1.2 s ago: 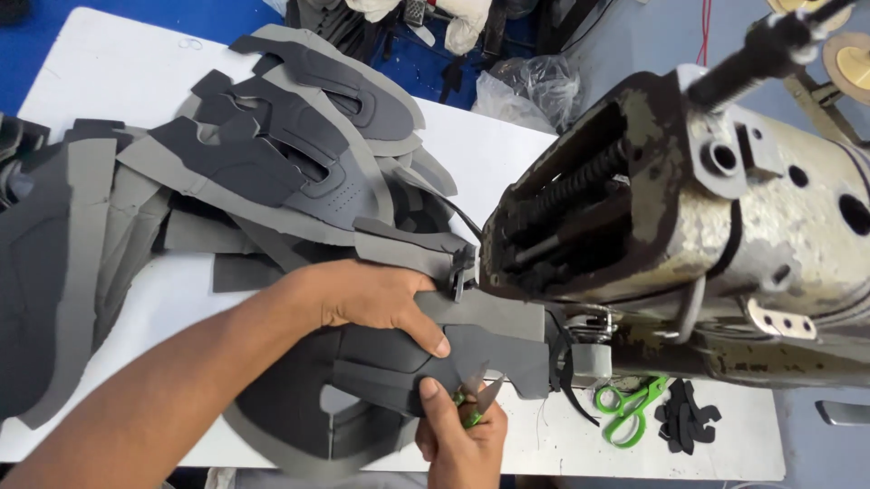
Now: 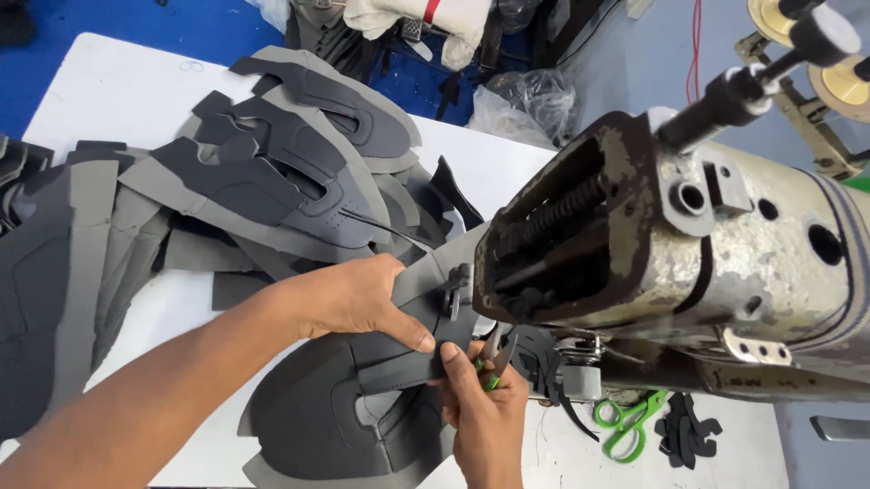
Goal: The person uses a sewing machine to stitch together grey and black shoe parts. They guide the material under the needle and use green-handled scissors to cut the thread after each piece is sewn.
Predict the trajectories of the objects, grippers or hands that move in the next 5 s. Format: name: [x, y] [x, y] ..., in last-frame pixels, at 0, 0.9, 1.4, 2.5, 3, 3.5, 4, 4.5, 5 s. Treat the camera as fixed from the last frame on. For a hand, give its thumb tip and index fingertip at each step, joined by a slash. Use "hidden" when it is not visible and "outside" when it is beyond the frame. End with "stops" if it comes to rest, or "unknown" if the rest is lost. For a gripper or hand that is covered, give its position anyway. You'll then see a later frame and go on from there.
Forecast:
grey and black shoe upper: [387, 367] [459, 366] [449, 370] [458, 349] [461, 330] [464, 315] [433, 335] [419, 328] [439, 329]
small green-handled thread snips: [495, 361] [612, 403] [593, 444] [584, 439] [542, 450] hidden hidden hidden [461, 452]
left hand: [424, 347]/[423, 307] [448, 346]/[448, 325] [449, 365]/[449, 347] [457, 350]/[454, 330] [391, 291]/[373, 246] [367, 236]/[370, 208] [326, 327]/[301, 296] [308, 312]/[291, 285] [402, 273]/[408, 235]
right hand: [453, 348]/[449, 362] [589, 395]/[588, 398] [533, 423]/[564, 394] [519, 410]/[542, 389] [512, 437]/[512, 413] [473, 429]/[451, 425] [350, 355]/[347, 367] [334, 330]/[325, 353] [432, 429]/[467, 384]

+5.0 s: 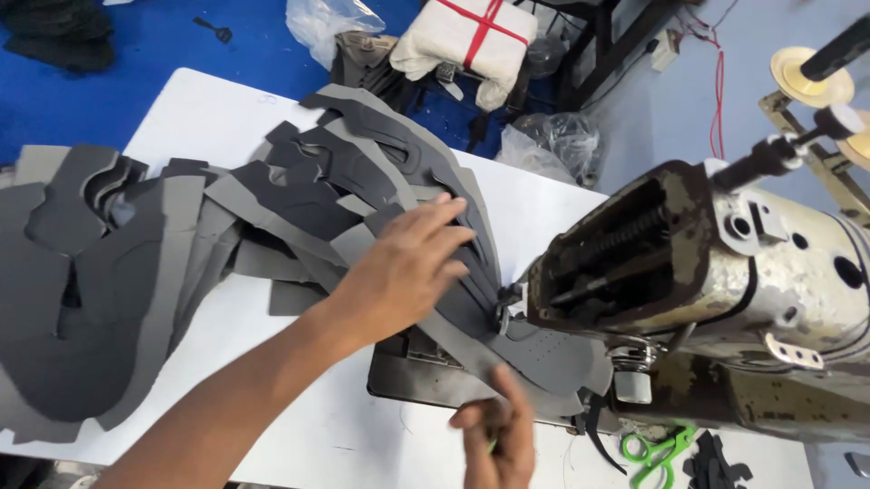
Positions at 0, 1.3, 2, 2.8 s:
grey and black shoe upper: [483, 312] [499, 343] [509, 335] [512, 334]
small green-handled thread snips: [491, 437] [568, 426] [589, 400] [553, 404]
left hand: [452, 263]/[459, 230] [477, 378]/[483, 330] [483, 366]/[480, 314] [492, 342]/[491, 290]
right hand: [464, 416]/[496, 376] [541, 410]/[567, 369] [553, 389]/[577, 354] [520, 389]/[524, 369]

